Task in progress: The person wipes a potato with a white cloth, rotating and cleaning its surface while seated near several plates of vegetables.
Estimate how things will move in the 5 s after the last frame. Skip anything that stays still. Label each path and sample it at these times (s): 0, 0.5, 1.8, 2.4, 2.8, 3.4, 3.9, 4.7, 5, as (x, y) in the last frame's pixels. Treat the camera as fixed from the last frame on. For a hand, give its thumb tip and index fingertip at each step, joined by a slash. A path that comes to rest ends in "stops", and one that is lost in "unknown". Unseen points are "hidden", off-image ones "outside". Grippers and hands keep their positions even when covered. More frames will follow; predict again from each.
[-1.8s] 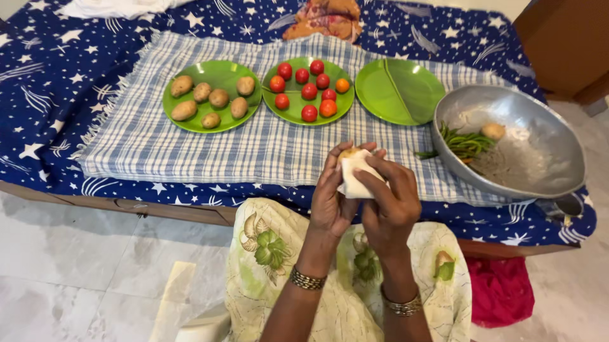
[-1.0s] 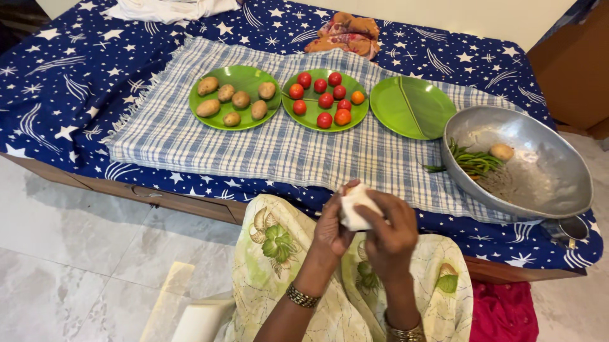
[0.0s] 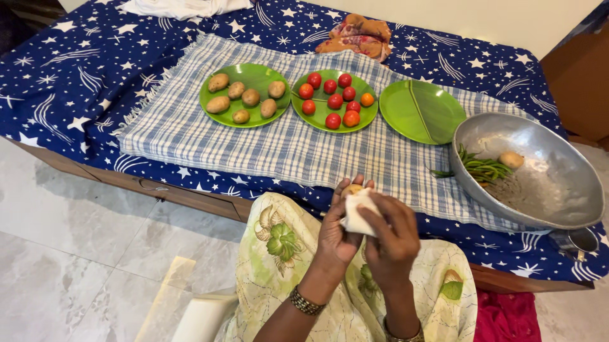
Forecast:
light brown potato: (353, 193) (327, 187) hidden (347, 195) (351, 200) (356, 208) (349, 207) (351, 214) (351, 215)
small white wiping cloth: (361, 213) (376, 207) (363, 215) (385, 215) (363, 218) (408, 208) (358, 217) (356, 213) (367, 211)
left hand: (348, 198)/(346, 180) (305, 184)/(310, 161) (349, 197)/(376, 187) (324, 187)/(345, 173) (346, 200)/(367, 190) (350, 200)/(350, 186) (337, 191)/(354, 187) (342, 194)/(360, 195) (342, 195)/(359, 195)
right hand: (371, 224)/(362, 206) (390, 224)/(378, 202) (367, 223)/(364, 209) (402, 230)/(386, 212) (377, 234)/(364, 212) (412, 213)/(416, 195) (369, 227)/(365, 208) (368, 226)/(366, 208) (375, 220)/(375, 203)

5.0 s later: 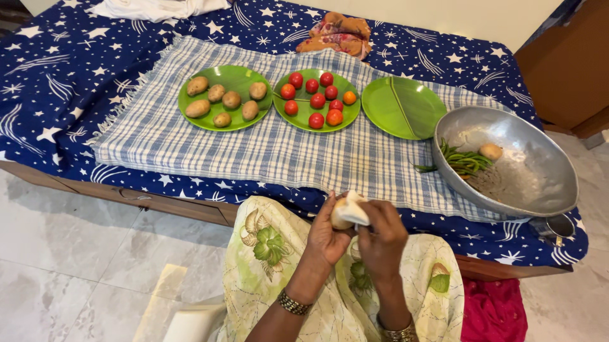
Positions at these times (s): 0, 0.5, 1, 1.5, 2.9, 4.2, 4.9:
light brown potato: (340, 215) (344, 217) (339, 203) (358, 215) (345, 224) (333, 198) (341, 206)
small white wiping cloth: (353, 210) (364, 207) (320, 222) (376, 206) (358, 211) (339, 217) (348, 213)
left hand: (329, 195)/(347, 194) (334, 197)/(349, 197) (320, 192)/(344, 190) (349, 205)/(358, 191) (345, 209)/(353, 192) (319, 191)/(332, 182) (331, 195)/(348, 192)
right hand: (362, 219)/(361, 202) (371, 217)/(371, 199) (334, 233)/(328, 215) (383, 216)/(380, 198) (364, 218)/(364, 202) (347, 225)/(347, 208) (360, 226)/(356, 205)

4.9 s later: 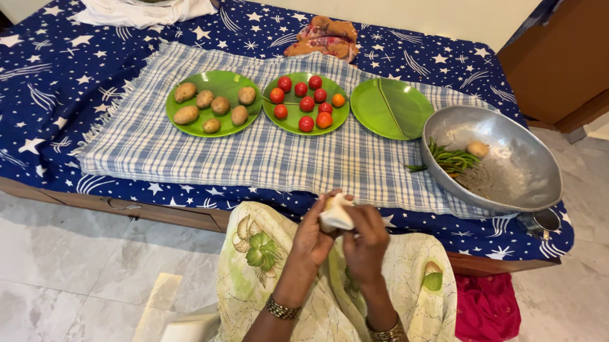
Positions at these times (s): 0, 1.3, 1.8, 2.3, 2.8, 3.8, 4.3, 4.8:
light brown potato: (330, 207) (330, 221) (329, 196) (334, 217) (324, 203) (320, 202) (340, 216) (331, 197)
small white wiping cloth: (337, 214) (347, 214) (329, 218) (352, 208) (320, 221) (335, 212) (361, 208) (330, 218)
left hand: (320, 196)/(337, 193) (324, 202)/(340, 195) (318, 204)/(326, 182) (322, 200)/(334, 189) (301, 195)/(316, 182) (304, 193)/(321, 191) (342, 217)/(348, 206) (320, 195)/(332, 196)
right hand: (350, 226)/(344, 206) (352, 220)/(350, 203) (339, 225)/(337, 206) (359, 218)/(359, 201) (334, 232)/(328, 213) (342, 223)/(342, 204) (361, 215)/(365, 199) (342, 226)/(337, 207)

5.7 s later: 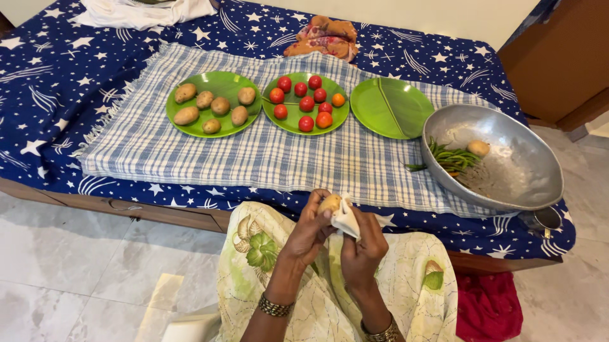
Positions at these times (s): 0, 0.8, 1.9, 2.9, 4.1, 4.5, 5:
small white wiping cloth: (345, 218) (339, 217) (347, 210) (342, 215) (335, 213) (359, 209) (345, 210)
left hand: (329, 208)/(331, 197) (325, 198)/(344, 207) (322, 197)/(330, 191) (324, 197)/(346, 211) (308, 193)/(327, 181) (341, 213)/(339, 193) (326, 201)/(318, 195)
right hand: (351, 227)/(351, 204) (351, 225)/(347, 204) (348, 218)/(352, 200) (352, 223)/(351, 202) (350, 227)/(345, 203) (358, 218)/(361, 197) (350, 219)/(353, 199)

